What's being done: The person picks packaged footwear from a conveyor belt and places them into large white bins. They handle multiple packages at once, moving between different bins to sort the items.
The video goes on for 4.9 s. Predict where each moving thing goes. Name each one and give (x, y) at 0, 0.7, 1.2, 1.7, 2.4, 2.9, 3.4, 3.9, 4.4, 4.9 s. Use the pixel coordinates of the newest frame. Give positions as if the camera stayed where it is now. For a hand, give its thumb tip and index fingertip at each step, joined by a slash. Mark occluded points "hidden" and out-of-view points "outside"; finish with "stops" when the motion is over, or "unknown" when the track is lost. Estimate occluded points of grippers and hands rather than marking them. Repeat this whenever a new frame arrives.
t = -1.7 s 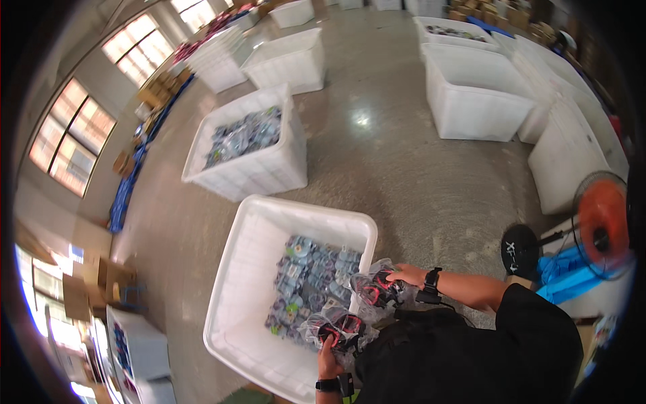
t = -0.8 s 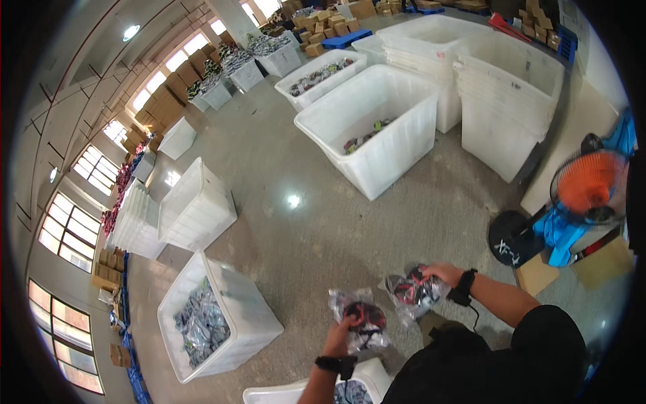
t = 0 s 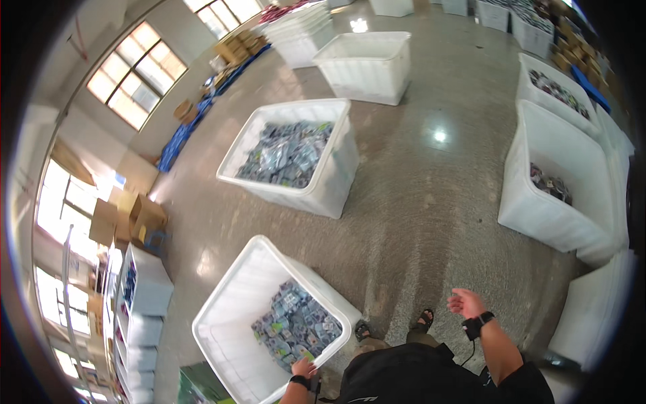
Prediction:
white bin of blue shoes: (275, 321) (270, 315) (271, 307) (260, 286) (249, 243) stops
left hand: (304, 357)/(309, 358) (311, 388)/(324, 387) (281, 380)/(291, 379) (261, 340)/(272, 339) (316, 349)/(321, 347) (297, 344)/(301, 345) (282, 340)/(288, 340) (251, 337)/(254, 337) (245, 298)/(252, 302) (245, 258)/(250, 265)
right hand: (460, 292)/(455, 292) (358, 308)/(369, 297) (344, 309)/(352, 305) (355, 312)/(363, 310) (343, 276)/(346, 270) (415, 290)/(419, 290) (407, 276)/(408, 278) (384, 299)/(387, 299) (331, 308)/(335, 310) (326, 320)/(328, 323)

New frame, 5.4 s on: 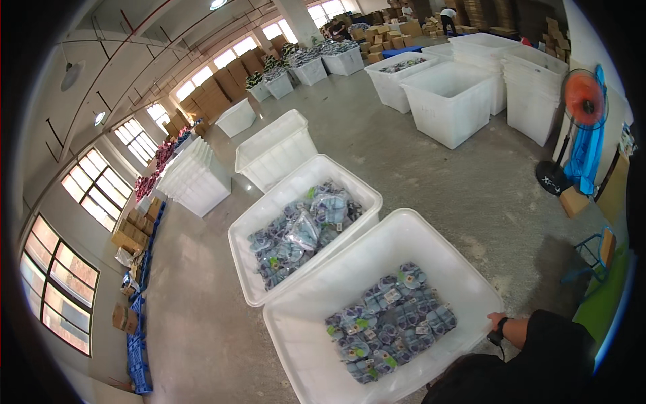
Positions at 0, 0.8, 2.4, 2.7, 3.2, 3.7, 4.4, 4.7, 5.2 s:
white bin of blue shoes: (382, 313) (374, 298) (374, 291) stops
white bin of black and red shoes: (450, 101) (450, 101) (450, 101) (450, 101) (470, 96) (470, 98) (485, 97) (490, 102) (507, 146)
left hand: (366, 403)/outside (346, 385)/(358, 387) (371, 195)/(372, 196) (375, 175)/(376, 176) (366, 171)/(368, 177) (377, 126)/(376, 134) (437, 110)/(436, 116) (441, 103)/(441, 109) (467, 110)/(465, 120)
right hand: (488, 315)/(490, 317) (479, 306)/(472, 311) (484, 180)/(483, 187) (469, 168)/(469, 174) (453, 140)/(451, 146) (461, 142)/(456, 146) (471, 132)/(468, 137) (465, 135)/(464, 138) (450, 164)/(453, 170)

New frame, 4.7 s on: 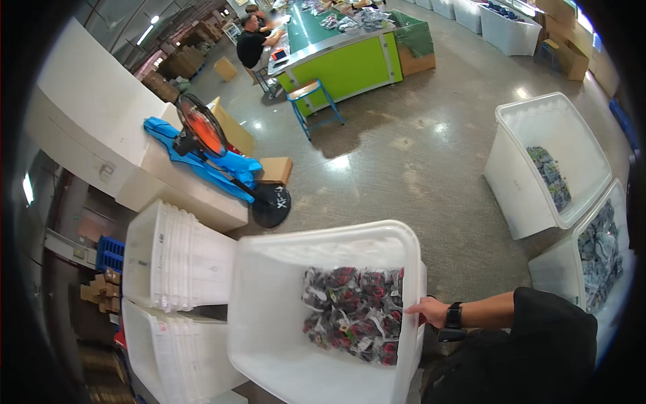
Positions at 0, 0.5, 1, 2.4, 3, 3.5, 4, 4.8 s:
white bin of black and red shoes: (328, 313) (382, 229) (420, 148) (437, 95) stops
bagged black and red shoes: hidden hidden hidden (346, 14) (346, 14) (346, 14) (350, 17) (328, 49)
left hand: (362, 402)/(366, 397) (347, 358)/(356, 354) (366, 223)/(374, 227) (286, 137)/(287, 140) (326, 81)/(327, 84) (340, 55)/(340, 57) (356, 46)/(350, 46) (315, 72)/(314, 74)
right hand: (406, 310)/(405, 313) (468, 266)/(463, 264) (498, 193)/(486, 199) (393, 99)/(395, 104) (408, 81)/(410, 86) (373, 53)/(378, 57) (368, 54)/(382, 48) (364, 50)/(369, 46)

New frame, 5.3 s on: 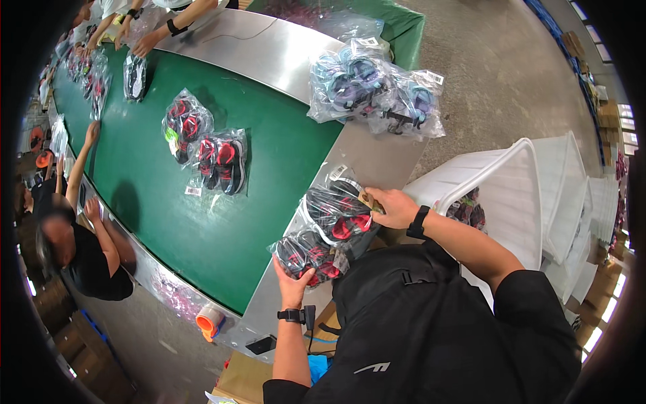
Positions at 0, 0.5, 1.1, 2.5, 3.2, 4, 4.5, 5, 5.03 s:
bagged black and red shoes: (308, 258) (315, 239) (311, 241) (420, 179) (456, 187) hidden hidden hidden hidden
bagged black and red shoes: (338, 207) (347, 198) (351, 191) (463, 205) (474, 227) hidden hidden hidden hidden
bagged black and red shoes: (220, 163) (220, 163) (220, 163) (220, 163) (220, 163) (266, 195) (290, 188) (282, 197) (276, 196)
left hand: (312, 270)/(277, 253) (311, 243)/(282, 226) (300, 247)/(276, 229) (412, 163)/(400, 138) (449, 207)/(443, 195) (258, 195)/(245, 194) (292, 176)/(267, 178) (285, 189)/(286, 189) (281, 189)/(284, 188)
right hand: (375, 213)/(367, 191) (385, 198)/(368, 185) (398, 191)/(382, 180) (460, 228)/(458, 216) (468, 276)/(471, 272) (444, 171)/(440, 165) (446, 196)/(444, 189) (434, 200)/(436, 195) (431, 198)/(432, 192)

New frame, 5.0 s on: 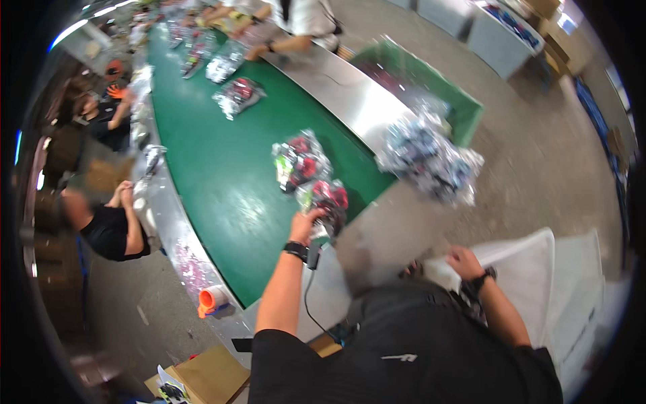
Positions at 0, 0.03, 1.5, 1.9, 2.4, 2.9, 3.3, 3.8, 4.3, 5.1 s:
bagged black and red shoes: (325, 205) (321, 202) (368, 241) (373, 226) (387, 230) (392, 233) (394, 235) stops
bagged black and red shoes with green tag: (301, 161) (301, 161) (301, 161) (301, 161) (301, 161) (301, 161) (294, 169) (311, 155) (328, 202) (342, 238)
left hand: (321, 212)/(322, 213) (319, 210)/(320, 211) (353, 256)/(345, 257) (348, 221)/(366, 219) (360, 232)/(369, 236) (321, 203)/(325, 208) (287, 186)/(272, 192) (301, 174)/(299, 178) (294, 223)/(309, 218) (334, 275)/(319, 248)
right hand: (449, 259)/(451, 257) (446, 256)/(448, 253) (380, 237)/(390, 236) (395, 220)/(391, 228) (408, 225)/(406, 222) (412, 242)/(420, 228) (414, 245)/(416, 233) (415, 244)/(417, 232) (412, 242)/(409, 235) (412, 246)/(412, 237)

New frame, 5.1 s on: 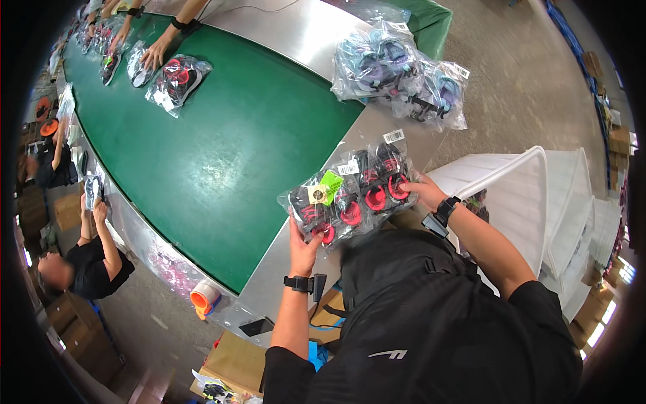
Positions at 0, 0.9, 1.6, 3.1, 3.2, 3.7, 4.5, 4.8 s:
bagged black and red shoes: (382, 179) (380, 180) (373, 177) (502, 213) (502, 213) hidden hidden hidden
bagged black and red shoes with green tag: (323, 207) (326, 209) (322, 209) (512, 184) (512, 184) hidden hidden hidden
bagged black and red shoes: (93, 191) (93, 191) (93, 191) (93, 191) (93, 191) (93, 191) (251, 220) (258, 225)
left hand: (324, 234)/(300, 207) (320, 239)/(306, 209) (319, 229)/(306, 208) (473, 164)/(477, 139) (466, 164)/(470, 142) (305, 205)/(297, 200) (243, 220)/(225, 198) (261, 227)/(243, 213)
right hand: (402, 184)/(399, 172) (398, 178)/(393, 173) (395, 182)/(390, 179) (493, 237)/(496, 243) (490, 236)/(493, 240) (452, 216)/(449, 212) (441, 194)/(440, 187) (439, 188)/(438, 181)

